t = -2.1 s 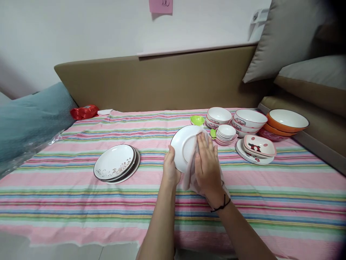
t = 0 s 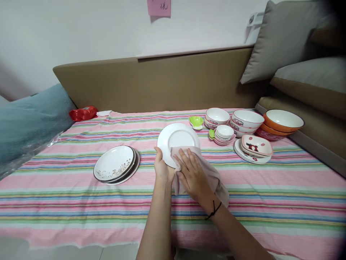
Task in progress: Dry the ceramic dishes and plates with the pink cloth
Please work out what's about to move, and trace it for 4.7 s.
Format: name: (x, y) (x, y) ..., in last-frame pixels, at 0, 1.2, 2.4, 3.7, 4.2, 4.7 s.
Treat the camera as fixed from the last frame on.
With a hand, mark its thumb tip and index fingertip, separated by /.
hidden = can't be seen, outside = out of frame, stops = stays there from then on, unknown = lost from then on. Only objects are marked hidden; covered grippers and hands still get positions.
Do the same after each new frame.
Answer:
white floral plate with dark rim: (178, 144) (181, 147) (176, 147) (181, 145) (190, 160) (176, 143)
pink cloth: (208, 173) (207, 170) (209, 176) (215, 174) (214, 163) (200, 149)
left hand: (157, 145)/(172, 139) (163, 146)/(177, 142) (156, 146)/(171, 139) (156, 145)/(169, 137) (180, 145)/(191, 147) (158, 145)/(169, 138)
right hand: (179, 171)/(174, 154) (179, 170)/(175, 151) (178, 173)/(180, 153) (191, 161)/(203, 143) (191, 155)/(188, 138) (176, 175)/(177, 156)

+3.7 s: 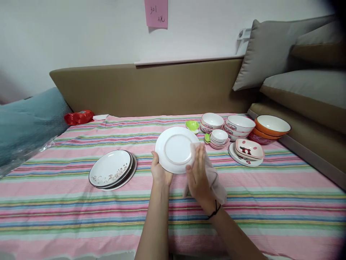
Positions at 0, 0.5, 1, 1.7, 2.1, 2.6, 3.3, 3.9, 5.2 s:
white floral plate with dark rim: (178, 149) (186, 164) (173, 148) (195, 169) (197, 176) (188, 156) (177, 151) (182, 152) (192, 177)
pink cloth: (211, 178) (210, 167) (196, 153) hidden hidden hidden (203, 163) (206, 166) (211, 167)
left hand: (154, 150)/(166, 142) (177, 150)/(187, 151) (156, 150)/(167, 143) (180, 153)/(189, 154) (186, 155)/(192, 159) (165, 151)/(173, 145) (155, 151)/(161, 142) (159, 149)/(167, 142) (179, 154)/(185, 156)
right hand: (188, 165)/(199, 148) (187, 159)/(184, 143) (174, 180)/(174, 160) unknown

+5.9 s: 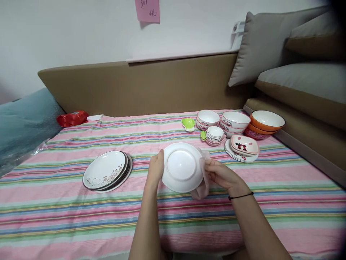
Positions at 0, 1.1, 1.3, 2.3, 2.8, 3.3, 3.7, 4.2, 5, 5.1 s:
white floral plate with dark rim: (182, 167) (191, 152) (181, 156) (187, 153) (193, 146) stops
pink cloth: (203, 179) (202, 159) (197, 154) (316, 175) (311, 174) (258, 179) (226, 182) (223, 189) (227, 188) (223, 189)
left hand: (163, 149)/(166, 161) (165, 145)/(175, 152) (166, 147)/(180, 153) (182, 161)/(181, 157) (187, 156)/(185, 158) (182, 155)/(180, 156) (135, 163)/(134, 156) (122, 176)/(125, 173) (89, 172)/(83, 165) (87, 171)/(74, 167)
right hand: (200, 166)/(199, 166) (198, 155)/(195, 157) (189, 166)/(191, 173) outside/(344, 144) (343, 148)/(335, 149) unknown

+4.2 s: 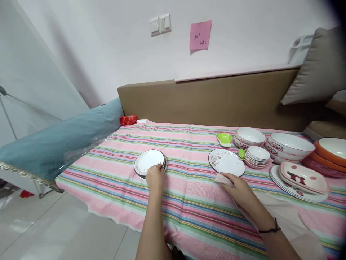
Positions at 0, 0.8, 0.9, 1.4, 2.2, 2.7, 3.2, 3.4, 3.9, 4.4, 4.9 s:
white floral plate with dark rim: (149, 162) (150, 156) (155, 159) (205, 161) (213, 167) (202, 167) (205, 177) (203, 179) (200, 164) (209, 169) (209, 168)
pink cloth: (265, 213) (270, 212) (265, 212) (249, 184) (239, 195) (245, 185) (235, 195) (234, 195) (236, 197) (224, 176) (232, 187)
left hand: (162, 168)/(163, 167) (146, 158)/(143, 152) (146, 157)/(140, 152) (190, 156)/(179, 151) (199, 157)/(214, 161) (185, 155)/(195, 156) (197, 160)/(202, 163) (197, 163)/(201, 166) (188, 157)/(191, 154) (197, 160)/(200, 156) (201, 160)/(204, 156)
right hand: (222, 182)/(218, 174) (241, 175)/(241, 187) (246, 174)/(249, 188) (248, 166)/(237, 171) (231, 185)/(221, 189) (253, 168)/(247, 159) (227, 177)/(230, 179) (231, 176)/(229, 180) (227, 178)/(228, 182) (224, 167)/(216, 162) (328, 187)/(321, 187)

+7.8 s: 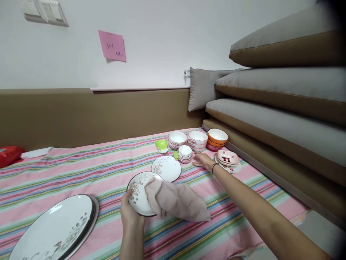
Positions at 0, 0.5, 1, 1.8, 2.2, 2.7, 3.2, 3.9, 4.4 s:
stack of small white bowls on a green-handled dish: (185, 154) (185, 155) (194, 156) (207, 158) stops

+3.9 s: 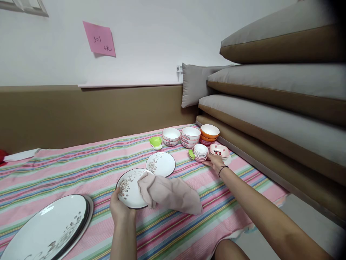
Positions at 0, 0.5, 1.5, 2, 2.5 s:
right hand: (207, 149)/(206, 150) (206, 153)/(205, 153) (221, 158)/(223, 159) (225, 159)/(223, 157) (221, 161)/(219, 162)

